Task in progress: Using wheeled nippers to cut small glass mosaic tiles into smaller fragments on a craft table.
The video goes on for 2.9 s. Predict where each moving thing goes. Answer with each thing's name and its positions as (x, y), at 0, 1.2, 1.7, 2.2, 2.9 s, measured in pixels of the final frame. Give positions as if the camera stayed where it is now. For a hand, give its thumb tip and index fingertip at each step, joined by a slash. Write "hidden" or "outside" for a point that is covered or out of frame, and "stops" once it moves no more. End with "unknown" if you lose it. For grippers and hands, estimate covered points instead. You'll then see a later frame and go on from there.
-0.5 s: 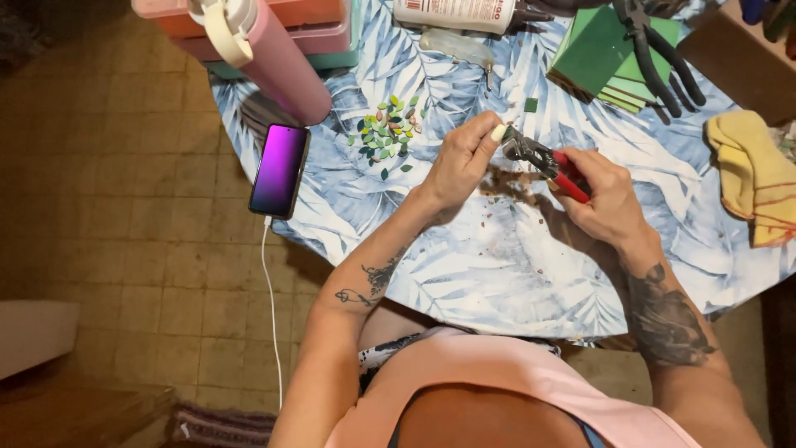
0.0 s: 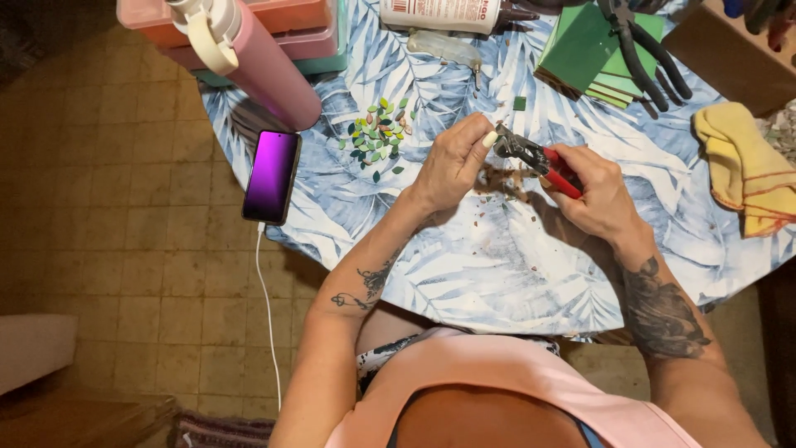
red-handled wheeled nippers: (537, 159) (538, 159) (556, 140) (588, 148) (583, 153)
small dark green glass tile piece: (499, 127) (499, 129) (491, 120) (527, 149) (537, 151)
left hand: (489, 133)/(491, 148) (490, 134)/(490, 153) (482, 128)/(493, 139) (519, 155)/(530, 165) (524, 173)/(538, 168)
right hand: (552, 189)/(549, 151) (558, 181)/(553, 159) (565, 170)/(568, 146) (539, 175)/(548, 147) (549, 181)/(548, 144)

